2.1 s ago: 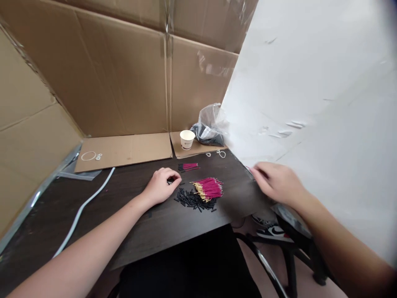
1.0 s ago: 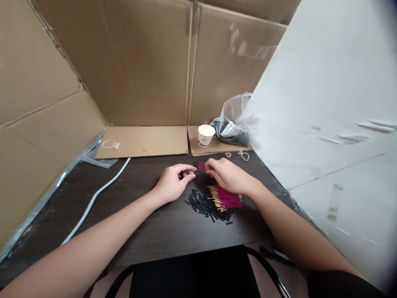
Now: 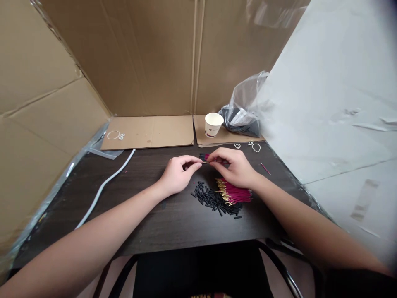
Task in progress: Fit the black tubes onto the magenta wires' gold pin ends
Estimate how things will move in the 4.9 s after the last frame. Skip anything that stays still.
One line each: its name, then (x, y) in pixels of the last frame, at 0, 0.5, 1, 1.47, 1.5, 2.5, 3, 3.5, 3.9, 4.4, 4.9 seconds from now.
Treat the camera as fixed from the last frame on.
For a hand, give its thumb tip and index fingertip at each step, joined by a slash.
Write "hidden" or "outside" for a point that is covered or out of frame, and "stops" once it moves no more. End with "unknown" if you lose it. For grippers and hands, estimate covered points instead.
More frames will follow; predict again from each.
magenta wire with gold pin: hidden hidden hidden hidden hidden hidden (223, 178) (215, 164) (211, 166) stops
left hand: (201, 164)/(204, 164) (203, 167)/(205, 169) (202, 167)/(205, 169) (203, 170)/(203, 158) (202, 170)/(201, 157) (204, 177)/(201, 179) (201, 166)/(201, 164) (201, 165)/(202, 166) stops
right hand: (213, 162)/(209, 164) (211, 165)/(210, 167) (209, 167)/(208, 167) (212, 165)/(212, 167) (212, 165)/(212, 167) (208, 158)/(211, 155) (225, 180)/(226, 181) (215, 167)/(214, 169) (211, 166)/(211, 168) stops

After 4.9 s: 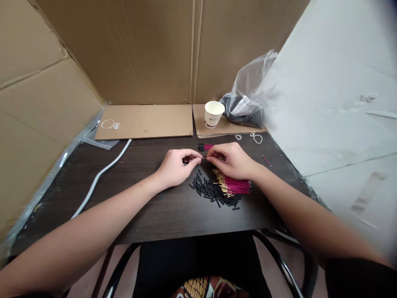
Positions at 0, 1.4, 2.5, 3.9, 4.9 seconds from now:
magenta wire with gold pin: (209, 159) (211, 150) (212, 149) hidden hidden
short black tube: (203, 159) (202, 150) (201, 149) hidden hidden
magenta wire with gold pin: hidden hidden (220, 168) (209, 157) (207, 159)
left hand: (200, 160)/(202, 160) (200, 169)/(202, 168) (202, 167)/(199, 170) (200, 158)/(203, 159) (200, 159)/(203, 160)
right hand: (209, 159)/(209, 162) (210, 149)/(211, 147) (221, 167)/(223, 169) (211, 157)/(211, 160) (208, 158)/(208, 161)

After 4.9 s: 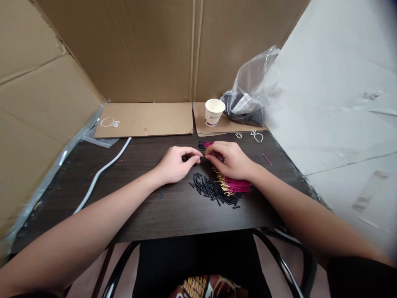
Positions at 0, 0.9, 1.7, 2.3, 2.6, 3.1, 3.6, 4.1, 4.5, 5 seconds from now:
magenta wire with gold pin: hidden hidden hidden hidden (221, 167) (217, 162) (213, 163) stops
left hand: (200, 157)/(204, 159) (200, 158)/(204, 160) (197, 159)/(198, 156) (205, 176)/(203, 175) (204, 174)/(200, 176) (202, 171)/(199, 173) (200, 164)/(197, 168) stops
right hand: (208, 157)/(208, 160) (207, 158)/(207, 160) (214, 151)/(215, 146) (224, 168)/(226, 167) (224, 168)/(226, 170) (218, 162)/(219, 164) (216, 165)/(216, 168) (216, 163)/(217, 166) (215, 161)/(216, 164) (214, 160)/(213, 164)

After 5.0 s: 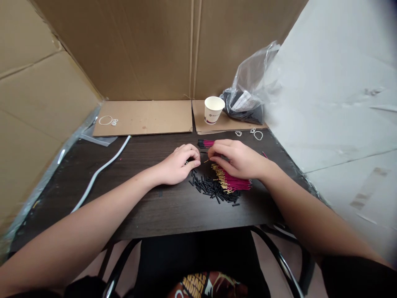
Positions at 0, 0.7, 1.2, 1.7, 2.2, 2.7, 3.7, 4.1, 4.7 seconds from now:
magenta wire with gold pin: (210, 159) (210, 160) (209, 159) (208, 159) (207, 158) (206, 158) (209, 155) (211, 153) (211, 147)
short black tube: hidden hidden hidden (200, 160) (200, 160) (201, 159) (203, 154) (203, 152) (201, 148)
left hand: (200, 162)/(197, 166) (199, 161)/(196, 166) (200, 160)/(196, 166) (199, 158)/(196, 163) (199, 159)/(196, 164) (199, 157)/(196, 163) (199, 155)/(198, 151) (200, 157)/(197, 154) (201, 160)/(198, 156)
right hand: (213, 158)/(212, 162) (214, 159)/(212, 162) (211, 159)/(211, 161) (208, 158)/(208, 161) (209, 159)/(208, 162) (208, 158)/(208, 161) (209, 155)/(210, 157) (215, 153)/(212, 144) (209, 147)/(211, 143)

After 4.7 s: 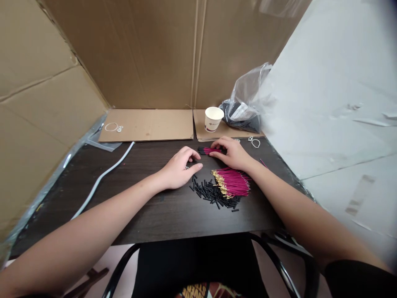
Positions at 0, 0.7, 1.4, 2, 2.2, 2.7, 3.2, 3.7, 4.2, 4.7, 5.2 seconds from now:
magenta wire with gold pin: hidden (219, 170) (213, 161) (208, 163) (209, 163) (208, 162) (208, 161) (207, 161) (206, 160) (209, 157) (212, 156)
short black tube: hidden hidden hidden hidden hidden (199, 163) (201, 161) (202, 160) (202, 160) (203, 156) (203, 156)
left hand: (201, 166)/(199, 162) (200, 179)/(200, 177) (200, 172)/(199, 176) (198, 164)/(196, 168) (198, 161)/(196, 165) (199, 162)/(197, 166) (201, 160)/(199, 165) (202, 160)/(200, 163) (202, 160)/(201, 162) (197, 158)/(198, 156) (199, 163)/(201, 163)
right hand: (210, 154)/(211, 150) (222, 171)/(222, 174) (215, 160)/(215, 163) (211, 165)/(210, 167) (211, 164)/(210, 166) (210, 164)/(210, 166) (208, 162)/(209, 164) (207, 162)/(207, 165) (206, 162)/(206, 164) (210, 159)/(211, 162) (212, 156)/(215, 155)

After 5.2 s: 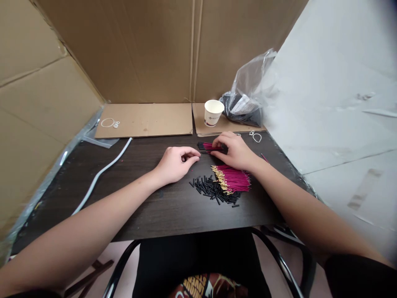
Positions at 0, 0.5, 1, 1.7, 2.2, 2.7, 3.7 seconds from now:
magenta wire with gold pin: hidden hidden (217, 164) (209, 157) (207, 160) (207, 160) (210, 151)
short black tube: hidden hidden (198, 159) (201, 158) (202, 160) (203, 160) (202, 151)
left hand: (199, 159)/(201, 158) (199, 158)/(201, 155) (197, 156)/(200, 157) (200, 158)/(202, 159) (200, 161)/(204, 162) (200, 161)/(204, 162) (202, 173)/(198, 173)
right hand: (212, 152)/(214, 150) (219, 160)/(222, 158) (218, 162)/(219, 166) (211, 157)/(210, 161) (209, 159)/(207, 164) (206, 160)/(205, 164) (210, 151)/(214, 151)

